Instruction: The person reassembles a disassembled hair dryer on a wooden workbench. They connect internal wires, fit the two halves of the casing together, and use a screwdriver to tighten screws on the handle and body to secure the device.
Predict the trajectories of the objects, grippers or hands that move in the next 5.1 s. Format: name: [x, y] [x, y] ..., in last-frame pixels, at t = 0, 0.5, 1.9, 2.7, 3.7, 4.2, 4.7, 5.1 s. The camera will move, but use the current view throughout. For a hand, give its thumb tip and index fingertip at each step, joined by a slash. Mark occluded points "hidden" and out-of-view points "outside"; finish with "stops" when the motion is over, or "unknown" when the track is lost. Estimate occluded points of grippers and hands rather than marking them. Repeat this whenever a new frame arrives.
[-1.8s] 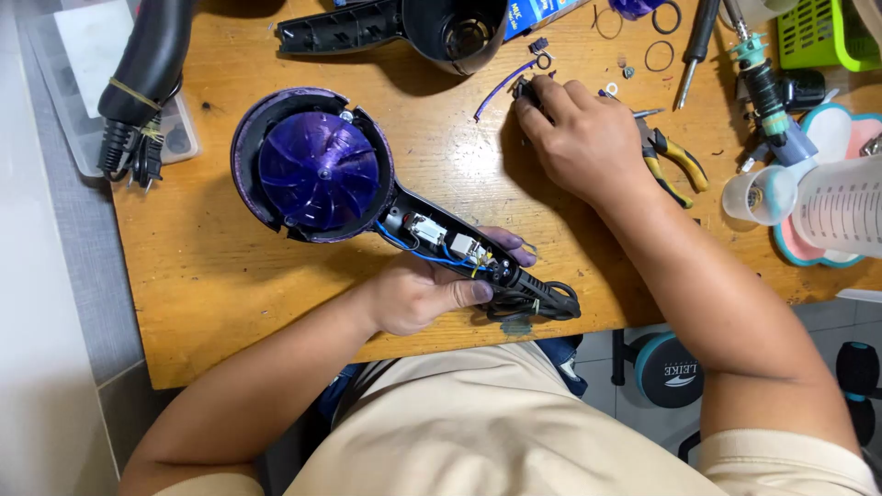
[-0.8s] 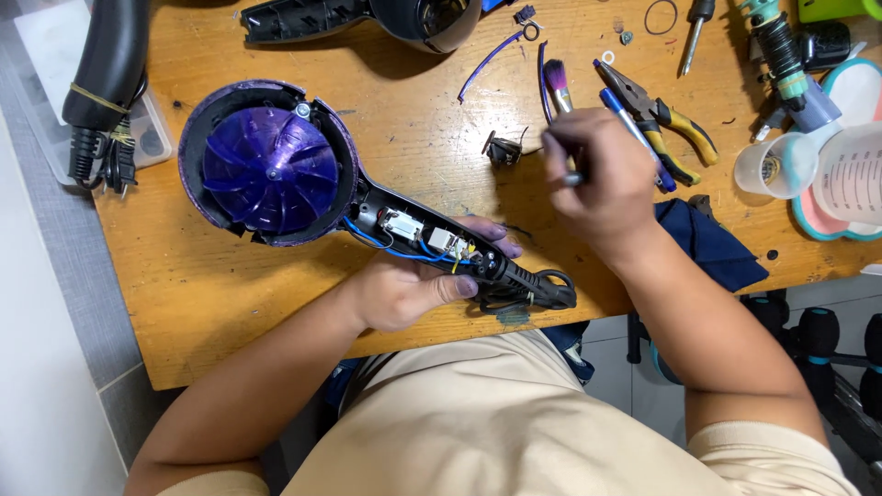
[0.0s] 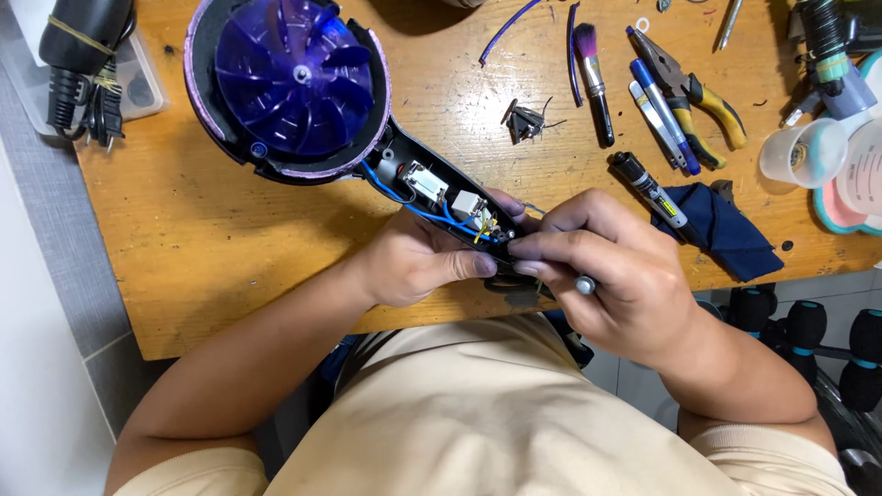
hair dryer front body with purple fan and cord: [320, 117] [321, 130] [342, 112] [352, 105] [356, 94] [359, 94] [357, 83] [364, 80]
slim black precision screwdriver: [579, 280] [564, 271] [555, 295] [543, 288] [666, 272] [656, 261] [648, 239] [650, 218]
right hand: [534, 260]/[519, 246] [519, 260]/[511, 248] [529, 251]/[514, 238] [526, 245]/[527, 230] [712, 287]/[662, 265] [686, 256]/[642, 257] [632, 251]/[656, 227] [617, 215]/[726, 178]

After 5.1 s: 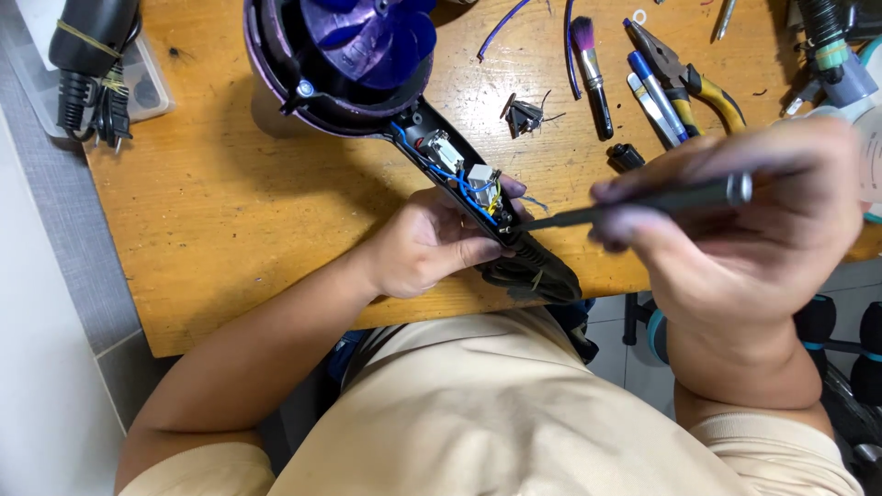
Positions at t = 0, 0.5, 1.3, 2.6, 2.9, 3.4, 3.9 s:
hair dryer front body with purple fan and cord: [361, 80] [353, 76] [367, 58] [353, 76] [347, 70] [361, 47] [372, 50]
slim black precision screwdriver: [641, 205] [626, 209] [601, 170] [581, 171] [578, 180] [578, 184] [589, 164]
left hand: [495, 246]/[516, 206] [487, 236]/[501, 197] [483, 223]/[494, 187] [469, 225]/[475, 183] [467, 223]/[472, 183] [481, 215]/[482, 177] [487, 213]/[466, 193]
right hand: [609, 203]/[713, 163] [656, 199]/[716, 228] [616, 188]/[617, 136] [600, 179]/[625, 160] [601, 192]/[611, 189] [590, 178]/[617, 172] [602, 178]/[600, 140]

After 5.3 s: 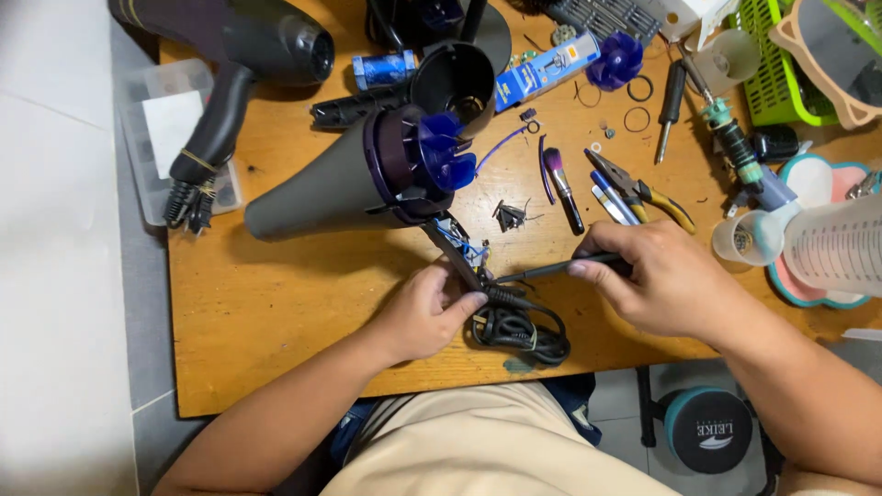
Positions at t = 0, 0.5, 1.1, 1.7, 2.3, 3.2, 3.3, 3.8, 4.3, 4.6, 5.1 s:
hair dryer front body with purple fan and cord: [386, 182] [345, 177] [330, 198] [347, 197] [342, 222] [351, 210] [350, 205] [341, 202] [353, 196] [351, 209] [355, 207]
slim black precision screwdriver: [565, 266] [598, 222] [507, 260] [482, 229] stops
left hand: [484, 297]/[460, 300] [481, 289]/[477, 280] [476, 298]/[485, 261] [463, 303]/[460, 231] [457, 294]/[473, 260] [455, 289]/[462, 271] [454, 287]/[457, 262] [429, 271]/[440, 246] [443, 266]/[450, 249] [447, 255]/[447, 242] [439, 258]/[444, 249]
right hand: [573, 268]/[587, 267] [632, 227]/[619, 217] [529, 271]/[528, 259] [473, 294]/[466, 256] [459, 271]/[457, 255] [457, 267]/[443, 249] [455, 265]/[440, 245] [462, 262]/[451, 243] [456, 276]/[461, 234] [469, 270]/[476, 233] [473, 263]/[473, 237]

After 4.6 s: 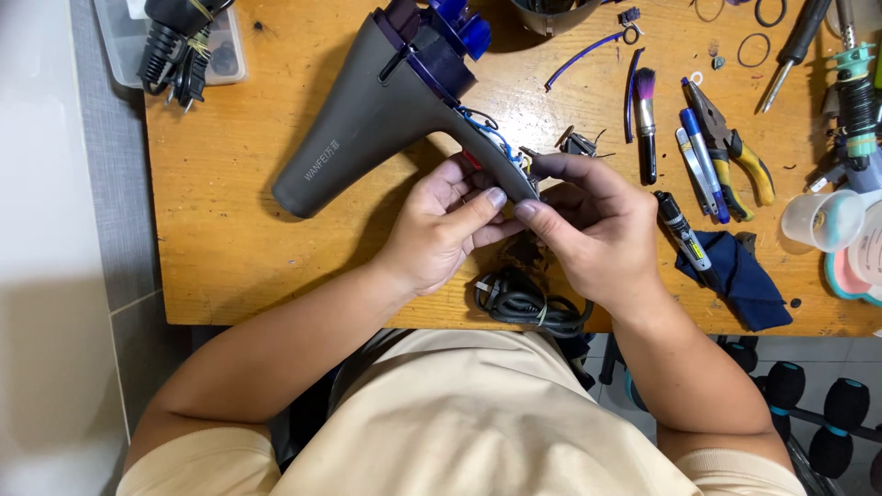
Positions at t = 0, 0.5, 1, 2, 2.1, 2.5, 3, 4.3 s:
hair dryer front body with purple fan and cord: [393, 105] [398, 103] [397, 112] [417, 116] [405, 118] [395, 134] [401, 132] [379, 134]
hair dryer rear casing half: [551, 14] [551, 14] [551, 14] [551, 14] [551, 14] outside [860, 43] [659, 193]
left hand: [507, 185]/[505, 168] [495, 187]/[499, 177] [491, 171]/[510, 180] [521, 243]/[495, 147] [510, 245]/[486, 150] [497, 266]/[477, 172] [504, 259]/[483, 173] [485, 268]/[459, 180]
right hand: [527, 208]/[543, 163] [533, 200]/[537, 167] [530, 214]/[532, 179] [533, 282]/[539, 226] [548, 281]/[528, 230] [530, 41]/outside outside/[876, 201] [663, 211]/[697, 104]

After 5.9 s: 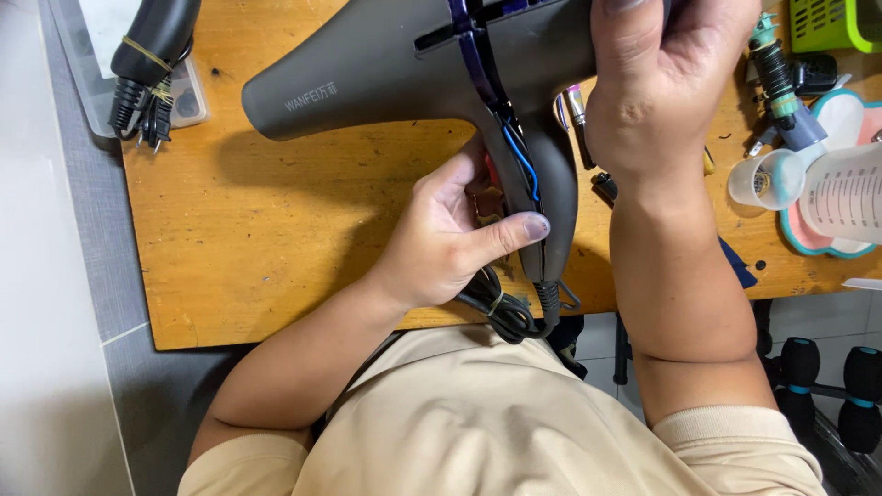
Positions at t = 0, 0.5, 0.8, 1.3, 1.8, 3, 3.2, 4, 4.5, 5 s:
hair dryer front body with purple fan and cord: [407, 76] [428, 68] [422, 64] [425, 62] [424, 61] [407, 75] [409, 73] [391, 92] [363, 96] [336, 106]
hair dryer rear casing half: hidden hidden [589, 57] [578, 60] [584, 70] [546, 70] [547, 69] [521, 84] [500, 82] [443, 89]
slim black precision screwdriver: [481, 163] [481, 163] [481, 163] [481, 163] [481, 163] [481, 163] [481, 163] [481, 163] [481, 163] [508, 179]
left hand: [541, 222]/[532, 161] [555, 230]/[545, 170] [552, 228]/[546, 172] [527, 192]/[532, 188] [524, 196]/[519, 204] [530, 212]/[516, 204] [522, 208]/[518, 198] [500, 238]/[501, 182] [481, 232]/[476, 184] [442, 221]/[436, 182]

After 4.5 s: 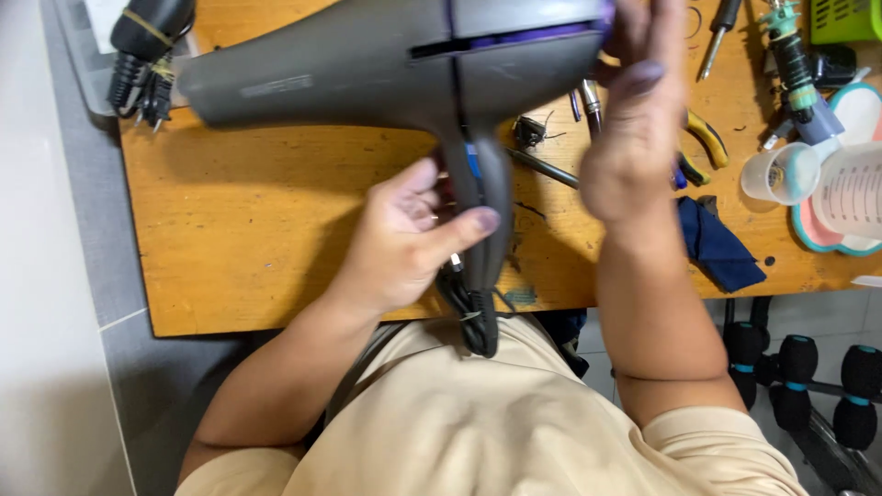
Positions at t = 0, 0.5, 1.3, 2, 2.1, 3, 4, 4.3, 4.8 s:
hair dryer front body with purple fan and cord: [372, 76] [342, 86] [362, 97] [379, 102] [378, 101] [412, 127] [394, 103] [410, 169] [379, 221]
hair dryer rear casing half: [517, 62] [454, 71] [488, 75] [507, 78] [500, 77] [535, 103] [519, 56] [508, 104] [459, 105]
slim black precision screwdriver: [547, 169] [517, 168] [523, 243] [509, 246] [572, 289] hidden hidden hidden hidden
left hand: [491, 220]/[487, 171] [449, 209]/[444, 169] [476, 214]/[466, 179] [485, 219]/[477, 187] [484, 220]/[474, 180] [511, 262]/[504, 236] [504, 237]/[455, 179] [470, 293]/outside [207, 252]/[337, 93]
right hand: [644, 74]/outside [550, 193]/[549, 166] [535, 268]/[556, 268] [508, 270]/[532, 260] [590, 296]/[620, 294] [551, 120]/[587, 17] [517, 155]/[479, 202] [518, 205]/[487, 232] [501, 199]/[465, 260]

